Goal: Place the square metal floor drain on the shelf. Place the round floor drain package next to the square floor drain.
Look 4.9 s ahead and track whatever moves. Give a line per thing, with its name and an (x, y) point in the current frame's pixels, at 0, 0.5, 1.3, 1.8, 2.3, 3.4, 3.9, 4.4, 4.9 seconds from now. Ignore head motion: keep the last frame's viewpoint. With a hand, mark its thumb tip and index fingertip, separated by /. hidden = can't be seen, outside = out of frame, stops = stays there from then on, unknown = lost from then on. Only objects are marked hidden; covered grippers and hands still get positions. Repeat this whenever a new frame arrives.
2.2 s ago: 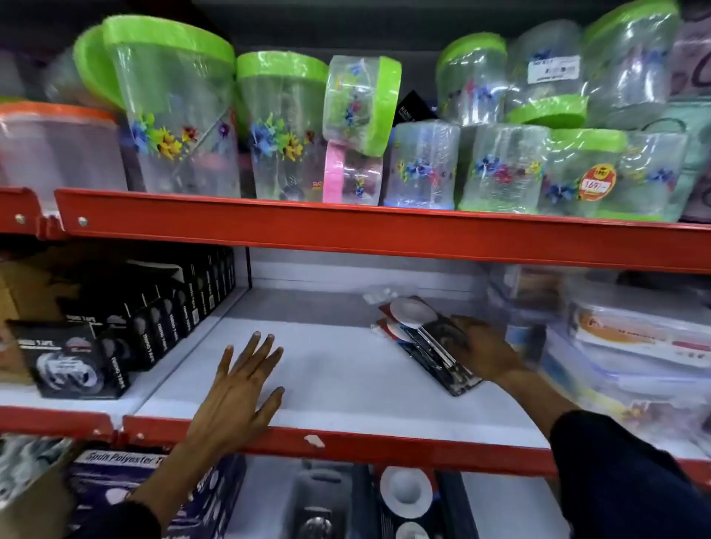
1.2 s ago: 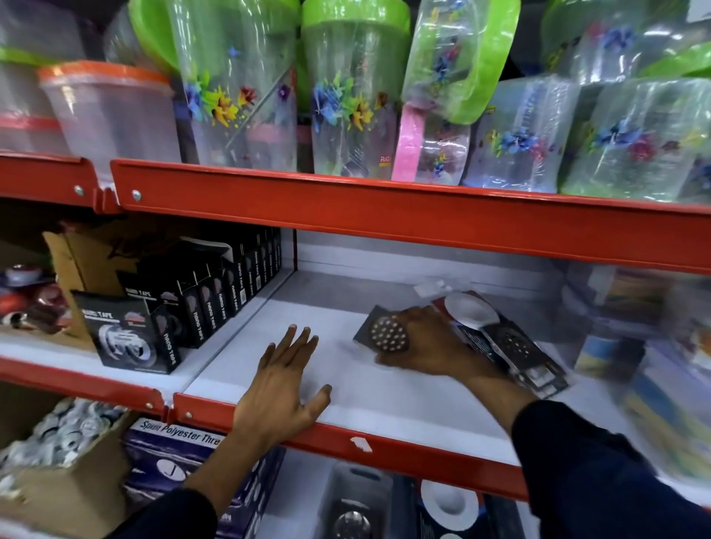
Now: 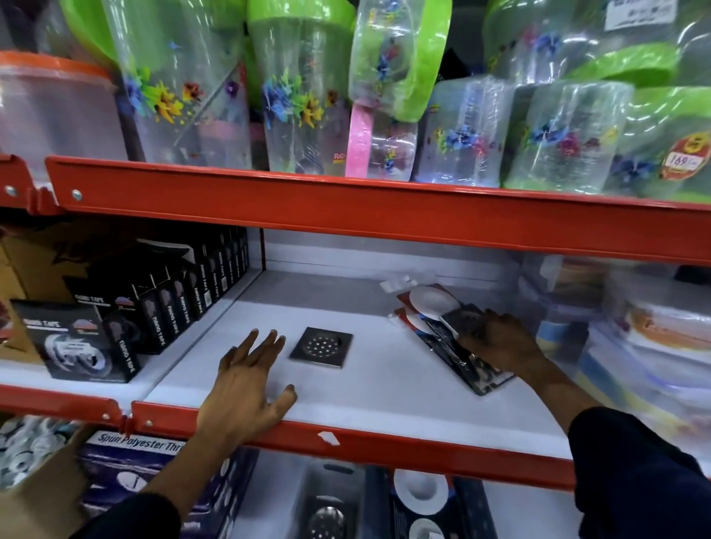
square metal floor drain: (465, 322) (320, 335) (322, 344) stops
round white floor drain package: (458, 336) (458, 336) (456, 333) (460, 331) (446, 321) (397, 341) stops
round white floor drain package: (420, 326) (420, 326) (420, 326) (420, 326) (420, 326) (471, 336) (446, 325) (404, 358) (442, 359)
left hand: (292, 384)/(281, 334) (291, 383)/(281, 333) (292, 386)/(285, 336) (292, 385)/(287, 339) (291, 386)/(287, 342) (290, 389)/(290, 347) stops
right hand: (456, 335)/(481, 327) (317, 358)/(333, 332) (434, 330)/(463, 302) (438, 344)/(467, 300) (412, 335)/(477, 312) (490, 317)/(499, 326) (482, 317)/(475, 327) (376, 346)/(415, 311) (389, 374)/(421, 325)

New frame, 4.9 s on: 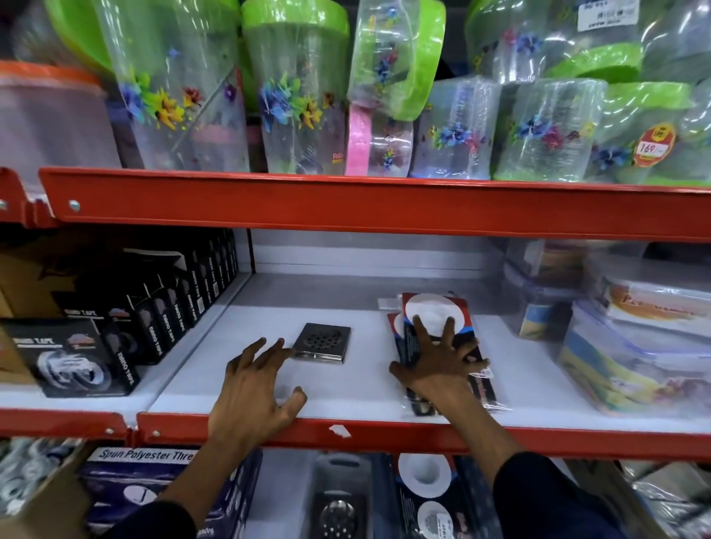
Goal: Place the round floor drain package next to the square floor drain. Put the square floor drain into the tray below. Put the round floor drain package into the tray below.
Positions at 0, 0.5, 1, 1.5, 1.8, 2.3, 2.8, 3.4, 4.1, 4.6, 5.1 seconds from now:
square metal floor drain: hidden hidden (306, 354) (306, 354) (306, 354) (306, 354) (319, 347) (320, 355) (332, 512) (331, 521) (343, 526)
square metal floor drain: (322, 341) (315, 339) (336, 339) (328, 530) (334, 507) (327, 520) (329, 518) (329, 518) hidden hidden hidden
left hand: (300, 390)/(294, 350) (299, 385)/(287, 337) (284, 379)/(280, 339) (268, 392)/(267, 358) (264, 393)/(265, 362) (263, 394)/(265, 366) (267, 394)/(267, 368) (265, 392)/(265, 369) (264, 393)/(265, 370) (262, 394)/(264, 372) (287, 392)/(290, 374)
right hand: (391, 365)/(418, 316) (308, 358)/(322, 318) (328, 371)/(342, 309) outside/(321, 478) (322, 534)/(333, 463) (321, 519)/(311, 477) (315, 372)/(329, 327) (316, 390)/(329, 322) (323, 538)/(331, 462) (323, 521)/(314, 481) (444, 377)/(445, 353)

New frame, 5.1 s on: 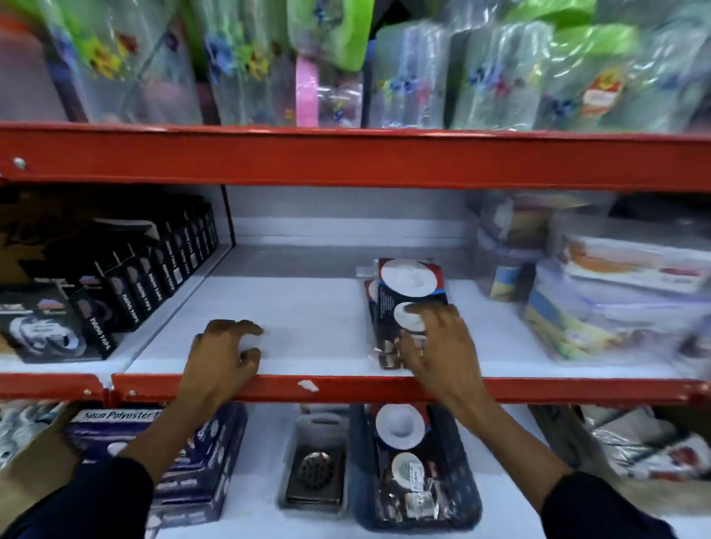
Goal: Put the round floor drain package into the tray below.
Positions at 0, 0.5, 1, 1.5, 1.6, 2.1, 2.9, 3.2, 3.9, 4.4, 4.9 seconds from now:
round white floor drain package: (371, 295) (371, 295) (371, 295) (371, 295) (371, 295) (371, 295) (405, 321) (403, 318) (425, 440) (424, 497) (419, 476)
round white floor drain package: (411, 309) (415, 311) (428, 343) (429, 502) (429, 520) (414, 459) (419, 466) (419, 466) hidden hidden hidden
left hand: (255, 350)/(261, 335) (386, 333)/(378, 321) (394, 396)/(385, 383) outside outside (386, 487)/(373, 462) (391, 336)/(385, 319) (380, 341)/(359, 325) (382, 507)/(386, 491) outside (384, 532)/(388, 493)
right hand: (405, 332)/(408, 311) (460, 335)/(463, 327) (490, 412)/(475, 376) outside outside (459, 494)/(461, 466) (454, 335)/(461, 321) (447, 340)/(457, 340) (489, 509)/(467, 481) outside (476, 527)/(461, 503)

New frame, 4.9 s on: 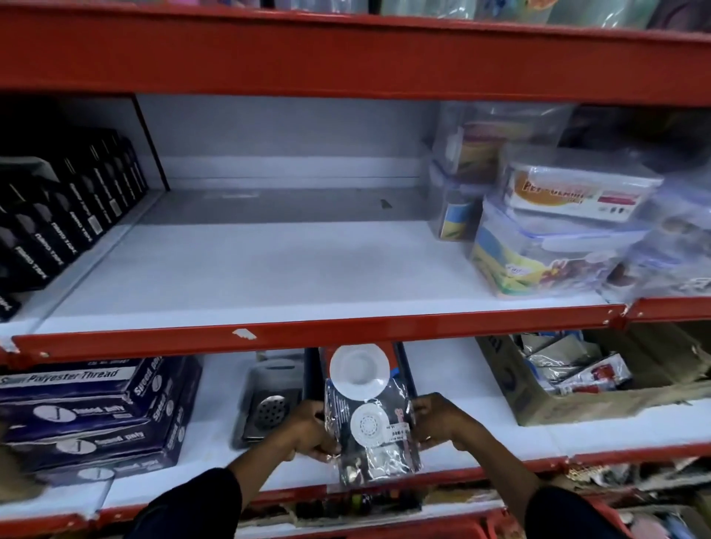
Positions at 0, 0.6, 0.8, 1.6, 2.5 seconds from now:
round white floor drain package: (368, 409) (362, 396) stops
left hand: (332, 460)/(338, 426) (340, 417)/(338, 407) (338, 417)/(335, 413) (229, 451)/(248, 429) (255, 462)/(279, 445)
right hand: (418, 447)/(406, 428) (384, 417)/(383, 408) (389, 419)/(387, 409) (287, 447)/(271, 430) (372, 494)/(366, 474)

